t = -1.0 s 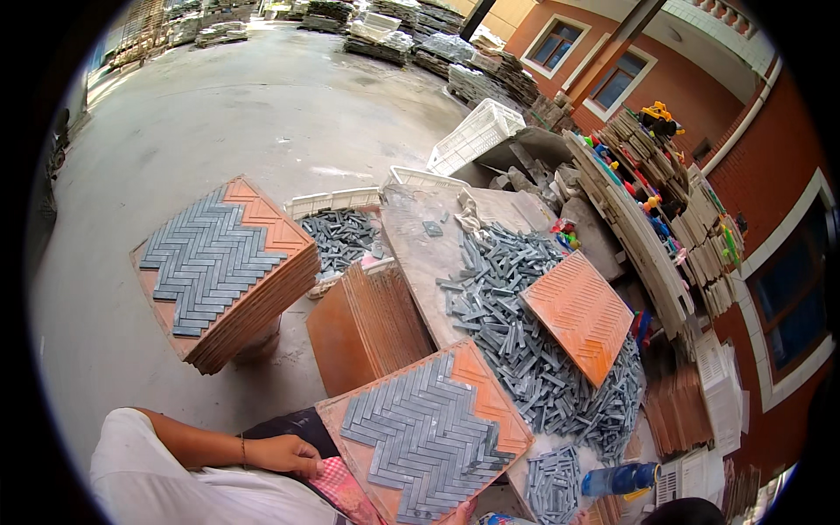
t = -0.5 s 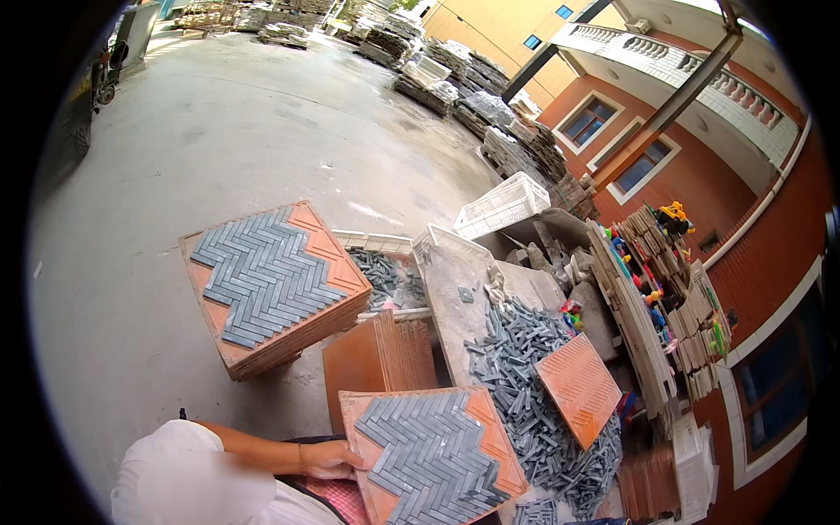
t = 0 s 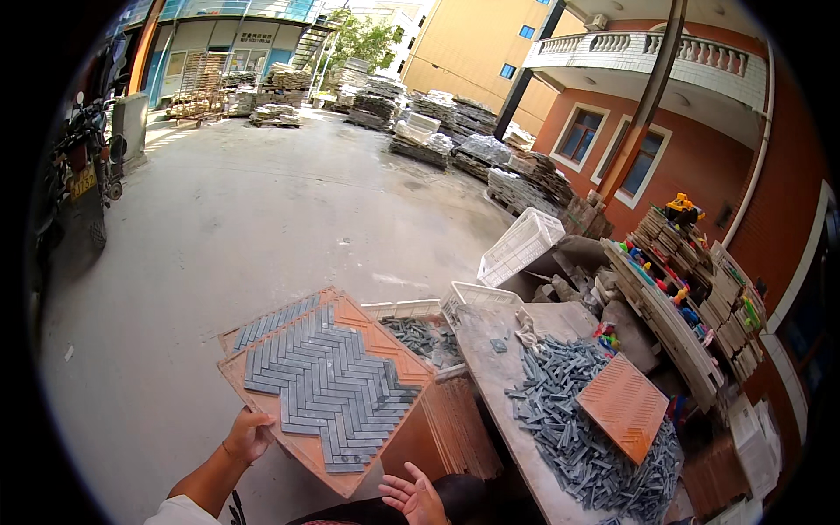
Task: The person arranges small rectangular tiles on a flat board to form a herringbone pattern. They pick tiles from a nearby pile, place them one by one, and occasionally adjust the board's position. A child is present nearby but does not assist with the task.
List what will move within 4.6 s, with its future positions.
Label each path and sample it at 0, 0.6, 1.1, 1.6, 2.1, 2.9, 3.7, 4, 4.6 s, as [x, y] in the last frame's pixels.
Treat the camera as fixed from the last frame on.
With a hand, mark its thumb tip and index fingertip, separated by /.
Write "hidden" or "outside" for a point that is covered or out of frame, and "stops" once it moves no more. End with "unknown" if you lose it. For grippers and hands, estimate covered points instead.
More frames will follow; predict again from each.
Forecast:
orange board filled with grey herringbone tiles: [328, 387] [307, 359] [309, 360] [314, 356] stops
empty orange herringbone mould board: [623, 406] [623, 406] [623, 406] [623, 406] [623, 406] [623, 406] [621, 408] [610, 412] [476, 515]
left hand: [273, 418]/[281, 391] [226, 371]/[234, 358] [225, 359]/[222, 363] [233, 368]/[223, 377] [390, 384]/[386, 354] [383, 365]/[388, 335] [446, 411]/[466, 389] [492, 412]/[494, 414] [422, 490]/[429, 475]
right hand: [428, 480]/[412, 466] [416, 500]/[406, 495] [423, 504]/[410, 498] [436, 510]/[420, 505] [447, 514]/[433, 506] [439, 515]/[424, 509] [633, 448]/[623, 445] [614, 461]/[616, 458] [546, 510]/[548, 509]

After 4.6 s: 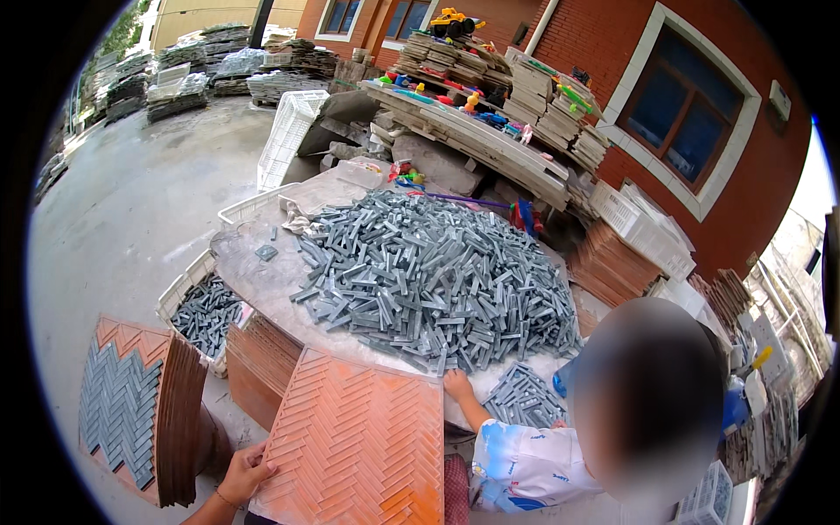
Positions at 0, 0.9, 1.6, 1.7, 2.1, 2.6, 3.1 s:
empty orange herringbone mould board: [357, 446] [372, 437] [378, 418] stops
left hand: [274, 465]/[275, 441] [306, 457]/[306, 436] [377, 297]/[363, 270] [382, 284]/[368, 266] [395, 291]/[381, 272] [401, 305]/[383, 276] [323, 380]/[316, 350]
right hand: [438, 383]/[440, 382] [436, 419]/[444, 412] [452, 286]/[476, 281] [452, 283]/[476, 272] [432, 292]/[457, 267] [411, 301]/[443, 275] [449, 444]/[471, 428]

